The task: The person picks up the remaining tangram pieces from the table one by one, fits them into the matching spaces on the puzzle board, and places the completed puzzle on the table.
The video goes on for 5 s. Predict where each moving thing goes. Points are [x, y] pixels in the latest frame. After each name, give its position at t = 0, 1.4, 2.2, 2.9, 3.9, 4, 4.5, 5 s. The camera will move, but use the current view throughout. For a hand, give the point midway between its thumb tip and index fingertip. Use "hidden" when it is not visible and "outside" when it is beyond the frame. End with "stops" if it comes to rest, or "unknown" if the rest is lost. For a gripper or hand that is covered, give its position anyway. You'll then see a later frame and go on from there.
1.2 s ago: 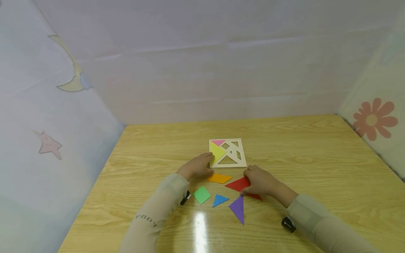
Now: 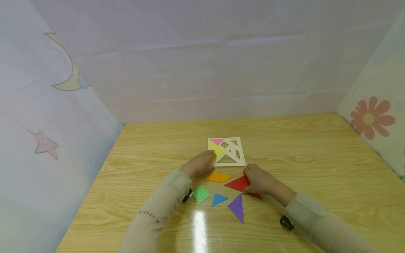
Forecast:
right hand: [249, 188] [248, 184] [251, 176] [249, 176] [249, 173] [249, 173] [249, 171] [249, 169]

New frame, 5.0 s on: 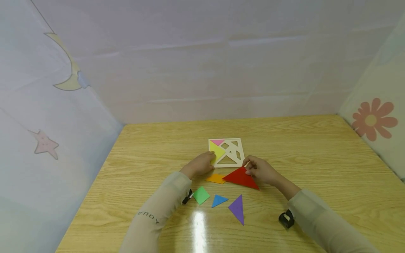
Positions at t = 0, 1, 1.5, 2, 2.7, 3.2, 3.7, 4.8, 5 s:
large red triangle tangram piece: [242, 179] [241, 176] [241, 175] [240, 174] [241, 173] [240, 172] [239, 171] stops

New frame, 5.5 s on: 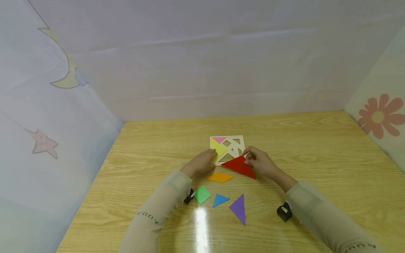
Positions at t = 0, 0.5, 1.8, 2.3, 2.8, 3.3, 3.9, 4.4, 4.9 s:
large red triangle tangram piece: [240, 167] [239, 164] [238, 162] [237, 160] [236, 160] [235, 159] [234, 159] stops
right hand: [249, 160] [248, 158] [246, 155] [244, 154] [243, 154] [242, 154] stops

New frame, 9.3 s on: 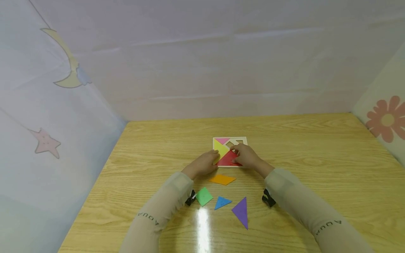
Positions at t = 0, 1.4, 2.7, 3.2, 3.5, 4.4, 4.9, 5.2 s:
right hand: [235, 156] [236, 158] [236, 162] [235, 166] [233, 168] [229, 174] [226, 177] [224, 179]

